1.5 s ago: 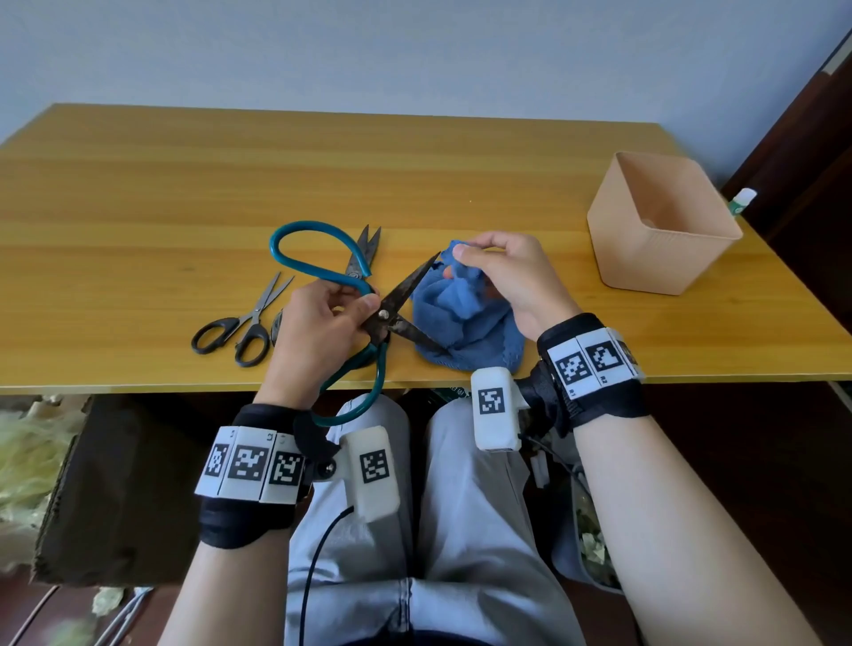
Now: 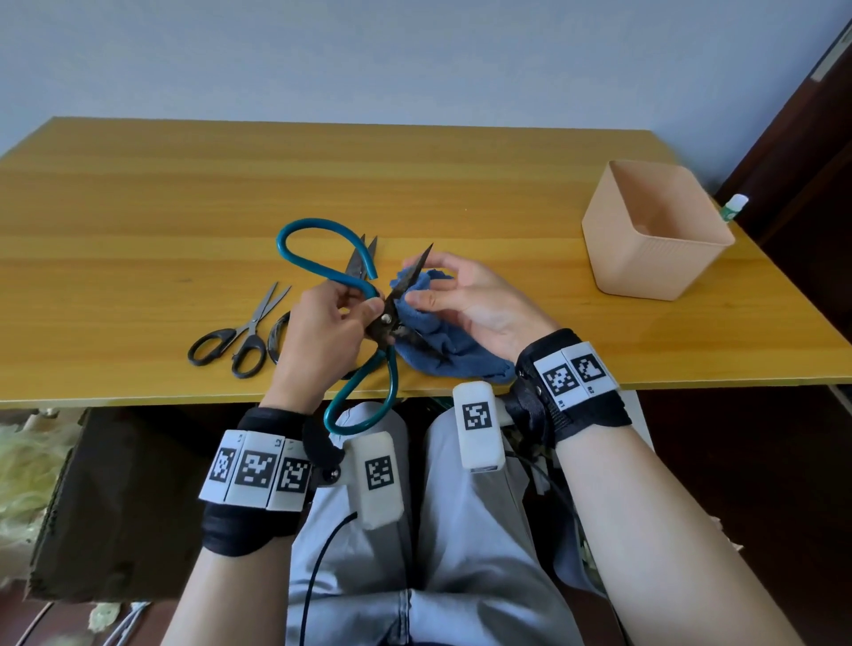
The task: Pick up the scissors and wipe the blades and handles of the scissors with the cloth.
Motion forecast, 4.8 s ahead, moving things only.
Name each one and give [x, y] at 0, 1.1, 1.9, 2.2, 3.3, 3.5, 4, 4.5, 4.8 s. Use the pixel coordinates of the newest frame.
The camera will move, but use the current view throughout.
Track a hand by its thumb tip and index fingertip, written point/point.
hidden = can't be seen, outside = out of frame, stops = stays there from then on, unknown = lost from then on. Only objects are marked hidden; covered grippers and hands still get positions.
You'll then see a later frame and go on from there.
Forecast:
teal-handled scissors: [382, 317] [393, 298] [395, 292] [403, 293] [392, 300] [389, 304] [394, 297] [390, 302] [394, 293]
blue cloth: [446, 336] [445, 323] [439, 314] [440, 313] [433, 305] [430, 307] [443, 297] [435, 311] [435, 303]
left hand: [375, 294]/[371, 298] [387, 274]/[382, 278] [386, 268]/[386, 273] [393, 269]/[392, 274] [383, 280]/[381, 287] [381, 282]/[377, 288] [386, 276]/[386, 280] [383, 280]/[383, 284] [389, 270]/[390, 276]
right hand: [407, 299]/[407, 265] [415, 276]/[419, 249] [430, 292]/[419, 245] [429, 289]/[420, 242] [423, 267]/[436, 222] [418, 277]/[427, 228] [434, 254]/[443, 216] [416, 281]/[419, 235] [427, 264]/[445, 228]

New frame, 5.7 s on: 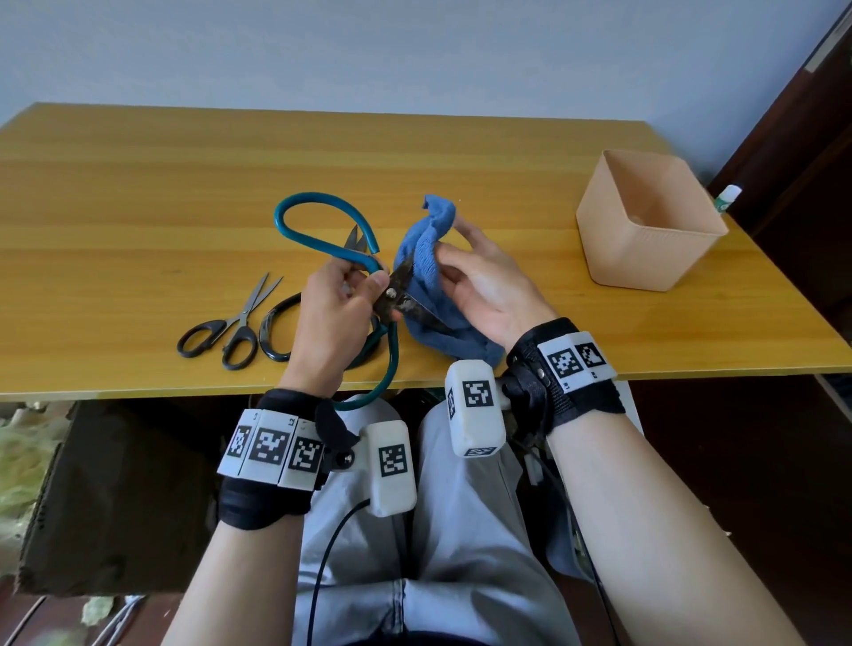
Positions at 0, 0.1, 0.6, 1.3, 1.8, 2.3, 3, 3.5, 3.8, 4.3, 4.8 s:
blue cloth: [431, 285] [431, 282] [441, 272] [428, 286] [450, 262] [422, 283] [443, 291] [436, 300] [435, 293] stops
left hand: [381, 267]/[383, 270] [380, 267]/[381, 270] [382, 265]/[386, 266] [373, 266]/[375, 267] [367, 264]/[369, 266] [375, 264]/[372, 273] [364, 258]/[365, 268] [383, 257]/[381, 268] [383, 252]/[384, 263] [379, 253]/[377, 268] [382, 251]/[383, 261]
right hand: [430, 247]/[438, 214] [431, 245]/[443, 206] [444, 228]/[451, 194] [417, 252]/[420, 220] [454, 211]/[478, 162] [404, 255]/[403, 209] [441, 242]/[445, 235] [414, 270]/[412, 236] [416, 256]/[422, 223] stops

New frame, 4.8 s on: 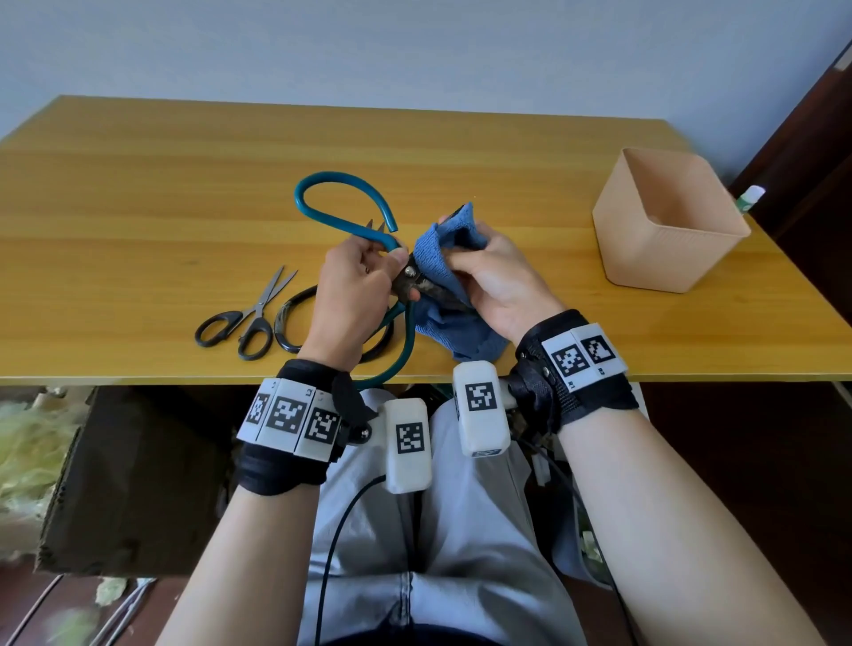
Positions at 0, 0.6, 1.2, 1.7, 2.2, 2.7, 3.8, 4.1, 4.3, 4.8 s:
blue cloth: [450, 285] [451, 282] [453, 276] [479, 271] [462, 289] [453, 287] [455, 285] [455, 283] [457, 279] [473, 269]
right hand: [434, 256]/[436, 224] [438, 254]/[439, 226] [449, 238]/[449, 219] [496, 231]/[510, 212] [436, 246]/[444, 224] [435, 251]/[441, 230] [439, 250]/[442, 230] [441, 248]/[445, 229] [441, 245]/[446, 225] [471, 221]/[487, 204]

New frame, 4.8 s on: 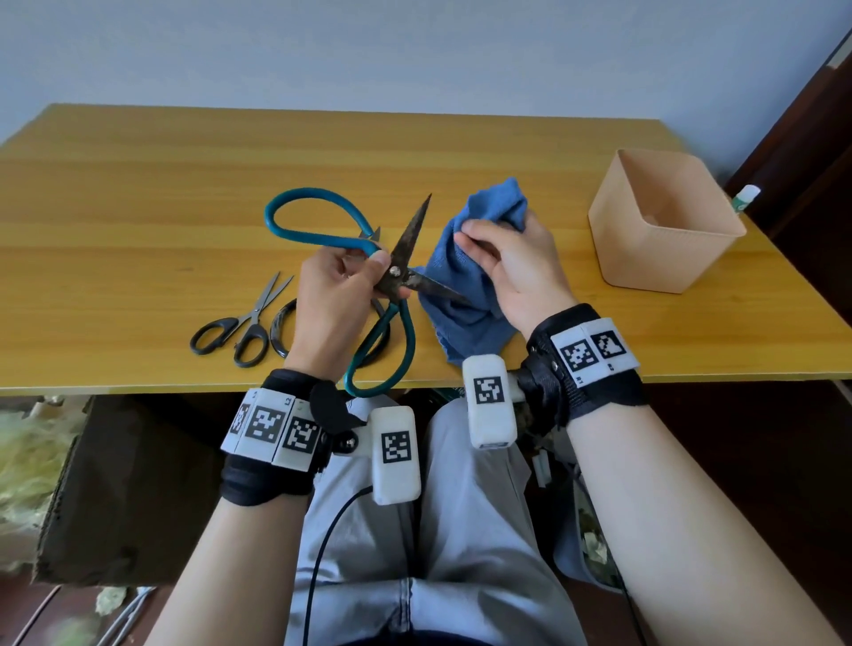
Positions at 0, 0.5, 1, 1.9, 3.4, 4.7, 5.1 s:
teal-handled scissors: [390, 272] [379, 263] [366, 261] [346, 240] [430, 122] [671, 94] [659, 193]
blue cloth: [469, 273] [449, 313] [437, 311] [452, 263] [484, 224] stops
left hand: [380, 250]/[385, 262] [374, 256]/[378, 258] [367, 255]/[369, 261] [332, 228]/[337, 232] [423, 97]/[422, 110] [628, 132]/[645, 146] [635, 184]/[632, 206]
right hand: [466, 225]/[482, 207] [414, 281]/[399, 276] [417, 279]/[378, 272] [494, 206]/[492, 197] [497, 125]/[489, 158] [758, 86]/[735, 105] [710, 178]/[706, 185]

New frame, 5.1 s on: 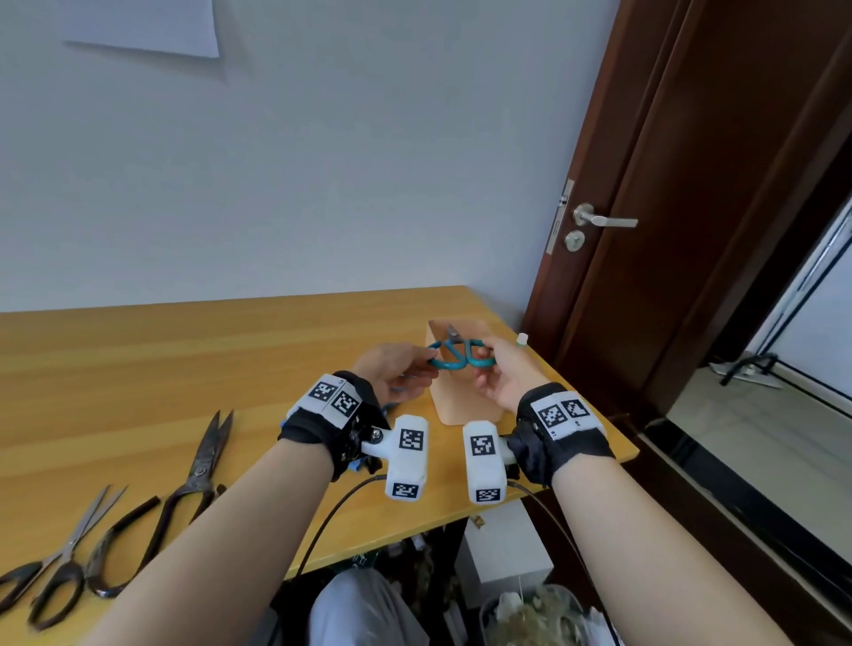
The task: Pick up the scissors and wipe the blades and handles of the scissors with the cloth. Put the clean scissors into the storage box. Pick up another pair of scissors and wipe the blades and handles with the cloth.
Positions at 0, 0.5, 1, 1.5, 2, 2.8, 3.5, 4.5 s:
teal-handled scissors: [461, 350] [463, 358] [477, 361] [482, 369] stops
large black scissors: [189, 490] [189, 490] [189, 490] [189, 490] [189, 490] [189, 490] [211, 478] [246, 413]
left hand: [435, 352]/[437, 368] [440, 352]/[446, 374] [457, 349]/[461, 371] [461, 365]/[459, 384] [404, 369]/[404, 386] [138, 511]/[147, 499] [185, 472]/[182, 484] [226, 430]/[225, 422]
right hand: [481, 342]/[478, 349] [485, 356]/[483, 358] [499, 355]/[490, 363] [490, 359]/[492, 371] [426, 382]/[433, 387] [222, 495]/[230, 491] [225, 491]/[261, 495] [291, 399]/[303, 437]

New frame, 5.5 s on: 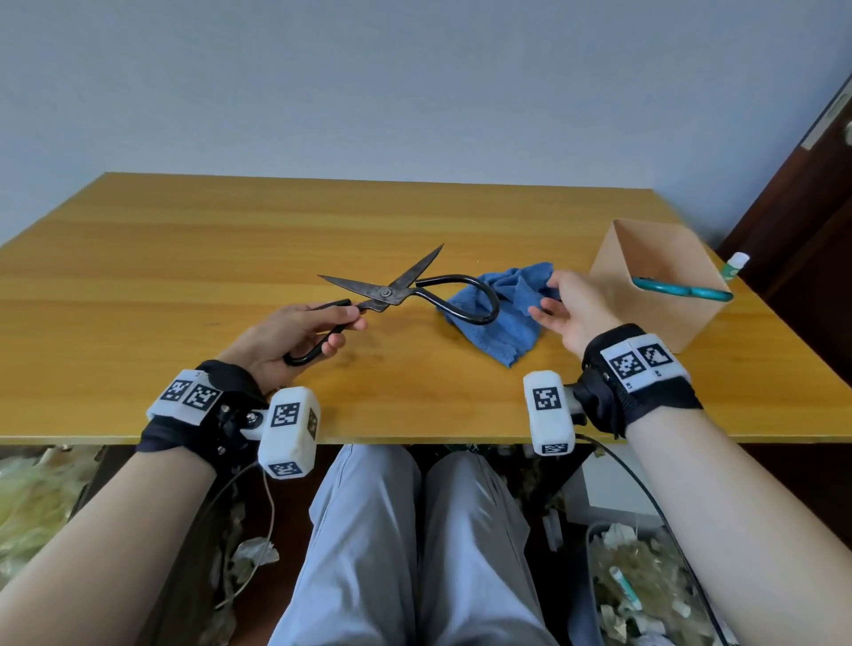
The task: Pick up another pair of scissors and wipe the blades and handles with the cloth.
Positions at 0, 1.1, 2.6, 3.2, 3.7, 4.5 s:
blue cloth: [503, 309] [514, 232] [457, 298] [447, 303] [451, 314] [452, 322]
large black scissors: [391, 296] [385, 247] [385, 279] [390, 281] [392, 281] [397, 290]
left hand: [354, 312]/[364, 314] [350, 267]/[357, 269] [373, 296]/[372, 294] [380, 299]/[376, 296] [379, 298]/[377, 295] [377, 312]/[379, 301]
right hand: [549, 286]/[546, 278] [549, 160]/[557, 147] [400, 282]/[404, 279] [408, 279]/[408, 278] stops

